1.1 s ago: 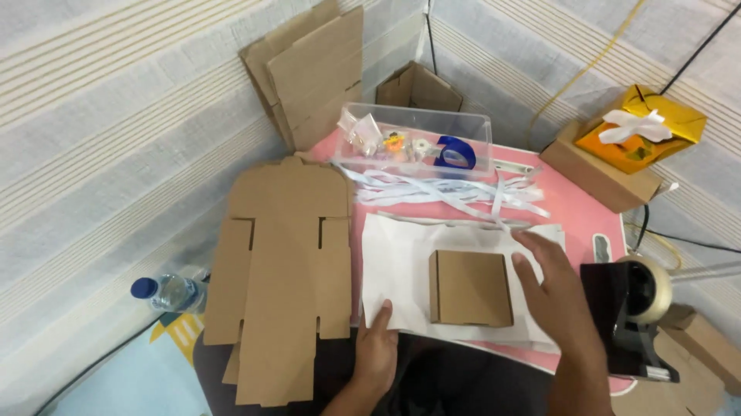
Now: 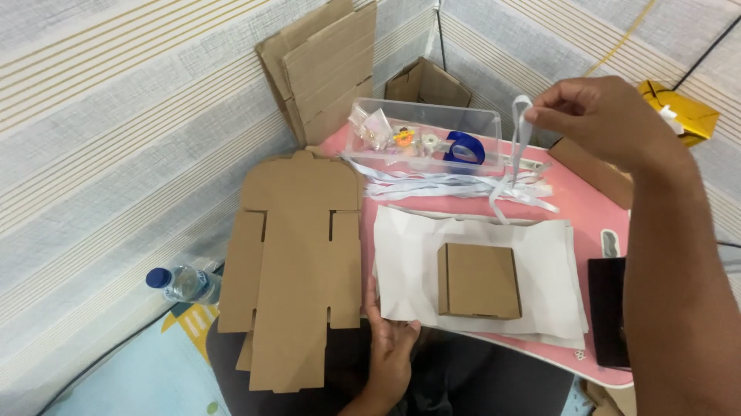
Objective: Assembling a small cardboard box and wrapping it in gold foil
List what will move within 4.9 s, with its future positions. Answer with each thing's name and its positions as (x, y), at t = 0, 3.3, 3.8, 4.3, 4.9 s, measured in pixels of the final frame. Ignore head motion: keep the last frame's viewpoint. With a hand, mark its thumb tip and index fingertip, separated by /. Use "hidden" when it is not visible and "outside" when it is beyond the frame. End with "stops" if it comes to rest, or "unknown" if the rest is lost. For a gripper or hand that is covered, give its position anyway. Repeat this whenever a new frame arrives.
white ribbon strip: (516, 156) (449, 195) stops
right hand: (531, 118)/(534, 119) (492, 410)/(471, 403) (491, 409)/(469, 401) (505, 408)/(494, 377) (485, 342)/(485, 258)

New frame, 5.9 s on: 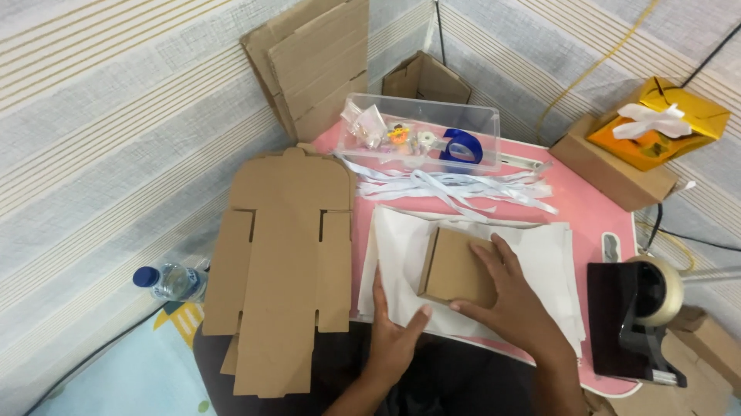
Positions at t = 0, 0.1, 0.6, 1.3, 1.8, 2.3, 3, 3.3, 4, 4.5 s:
small brown cardboard box: (460, 268) (461, 270) (471, 273) (462, 272) (459, 274) (473, 277) (476, 277) (477, 273) stops
gold foil sheet with white back: (469, 275) (474, 278) (468, 275) (468, 274) (466, 273) (452, 265) stops
left hand: (423, 311)/(387, 267) (406, 301)/(395, 278) (383, 295)/(394, 280) (397, 297)/(405, 274) (407, 296)/(405, 263) (451, 312)/(441, 263) (466, 317)/(449, 267) (451, 296)/(453, 270) (452, 286)/(457, 271) (451, 284)/(456, 267)
right hand: (451, 311)/(474, 247) (449, 312)/(474, 247) (469, 318)/(489, 256) (463, 317)/(465, 256) (462, 319)/(461, 257) (463, 317)/(466, 259) (470, 317)/(464, 255) (465, 311)/(464, 255) (470, 211)/(473, 227) (457, 191)/(463, 220)

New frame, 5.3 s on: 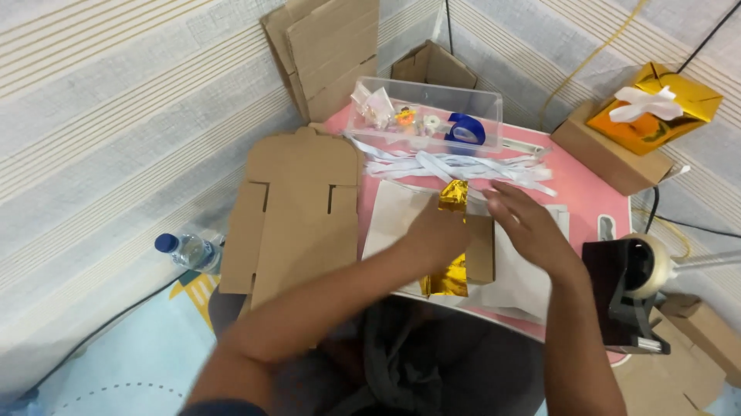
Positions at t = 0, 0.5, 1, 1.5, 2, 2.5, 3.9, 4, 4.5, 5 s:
left hand: (450, 246)/(455, 238) (448, 263)/(449, 243) (443, 263)/(447, 247) (444, 264)/(449, 247) (442, 263)/(450, 249) (441, 266)/(452, 250) (446, 274)/(451, 245) stops
right hand: (492, 203)/(482, 194) (461, 336)/(463, 313) (420, 352)/(421, 317) (488, 193)/(479, 208) (461, 175)/(460, 206) (501, 214)/(493, 205) (507, 309)/(515, 306) (519, 301)/(523, 300) (507, 287)/(489, 299) (488, 284)/(490, 260)

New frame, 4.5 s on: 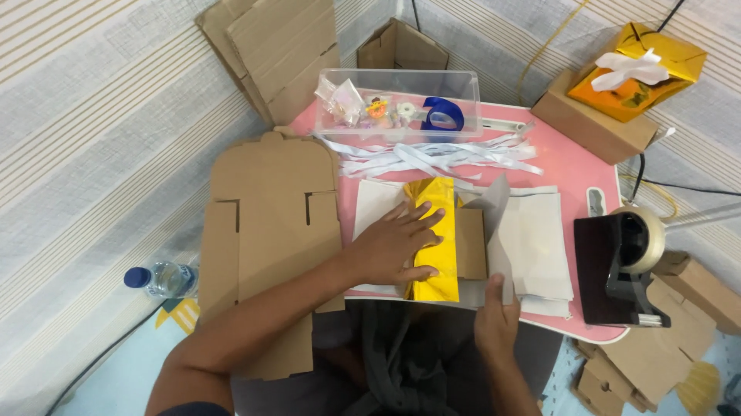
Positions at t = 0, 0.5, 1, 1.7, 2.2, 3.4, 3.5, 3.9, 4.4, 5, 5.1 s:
left hand: (433, 272)/(437, 240) (433, 274)/(436, 241) (434, 272)/(437, 244) (433, 271)/(436, 246) (433, 273)/(436, 249) (456, 252)/(455, 235) (455, 252)/(454, 234) (459, 255)/(454, 229) (451, 252)/(455, 239) (446, 254)/(451, 244) (445, 253)/(450, 244)
right hand: (500, 276)/(481, 289) (478, 279)/(479, 250) (476, 287)/(458, 252) (474, 298)/(452, 258) (476, 300)/(450, 259) (472, 321)/(501, 277) (467, 311)/(492, 266) (484, 311)/(487, 266) (484, 182)/(475, 186) (466, 148)/(453, 186) (469, 149)/(455, 186)

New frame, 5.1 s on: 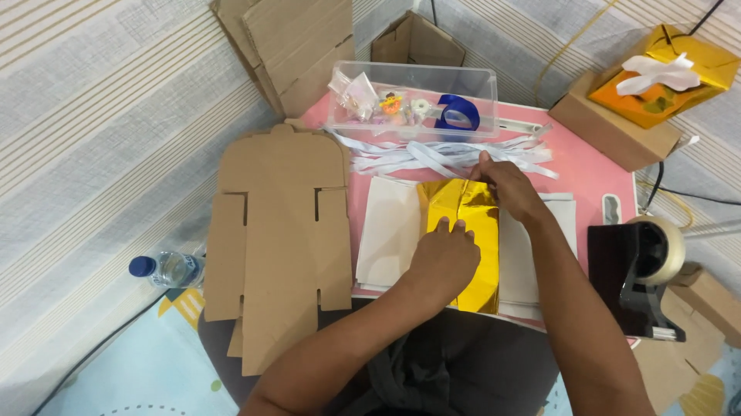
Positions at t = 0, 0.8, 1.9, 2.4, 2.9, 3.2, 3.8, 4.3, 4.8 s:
left hand: (461, 255)/(467, 246) (464, 256)/(466, 245) (471, 266)/(469, 241) (460, 258)/(467, 236) (456, 251)/(454, 217) (457, 253)/(455, 215) (456, 269)/(452, 251) (442, 295)/(449, 258) (439, 292)/(453, 260)
right hand: (489, 149)/(472, 186) (453, 176)/(459, 181) (495, 251)/(498, 225) (470, 259)/(467, 230) (477, 264)/(467, 218) (476, 265)/(466, 217) (472, 268)/(475, 256) (466, 322)/(475, 269) (479, 307)/(475, 269)

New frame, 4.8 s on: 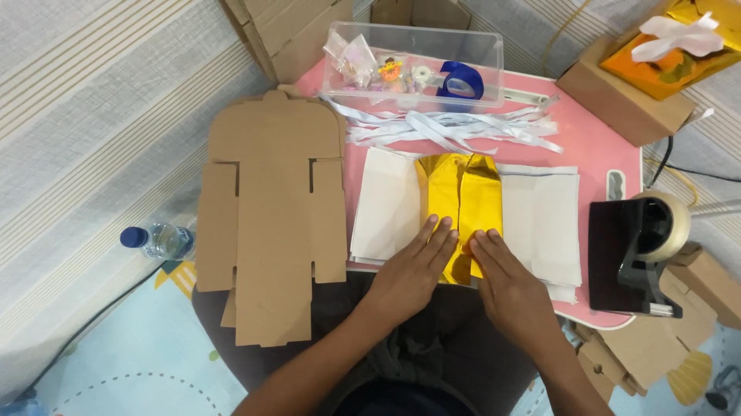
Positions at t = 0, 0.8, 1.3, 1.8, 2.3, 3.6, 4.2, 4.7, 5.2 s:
left hand: (438, 268)/(453, 234) (458, 282)/(457, 235) (458, 271)/(455, 233) (457, 275)/(461, 234) (426, 267)/(436, 247) (420, 255)/(416, 259) (422, 260)/(417, 259) (424, 260)/(416, 262) (432, 261)/(415, 260)
right hand: (478, 282)/(476, 244) (472, 291)/(474, 246) (472, 250)/(463, 224) (473, 236)/(461, 195) (466, 247)/(460, 200) stops

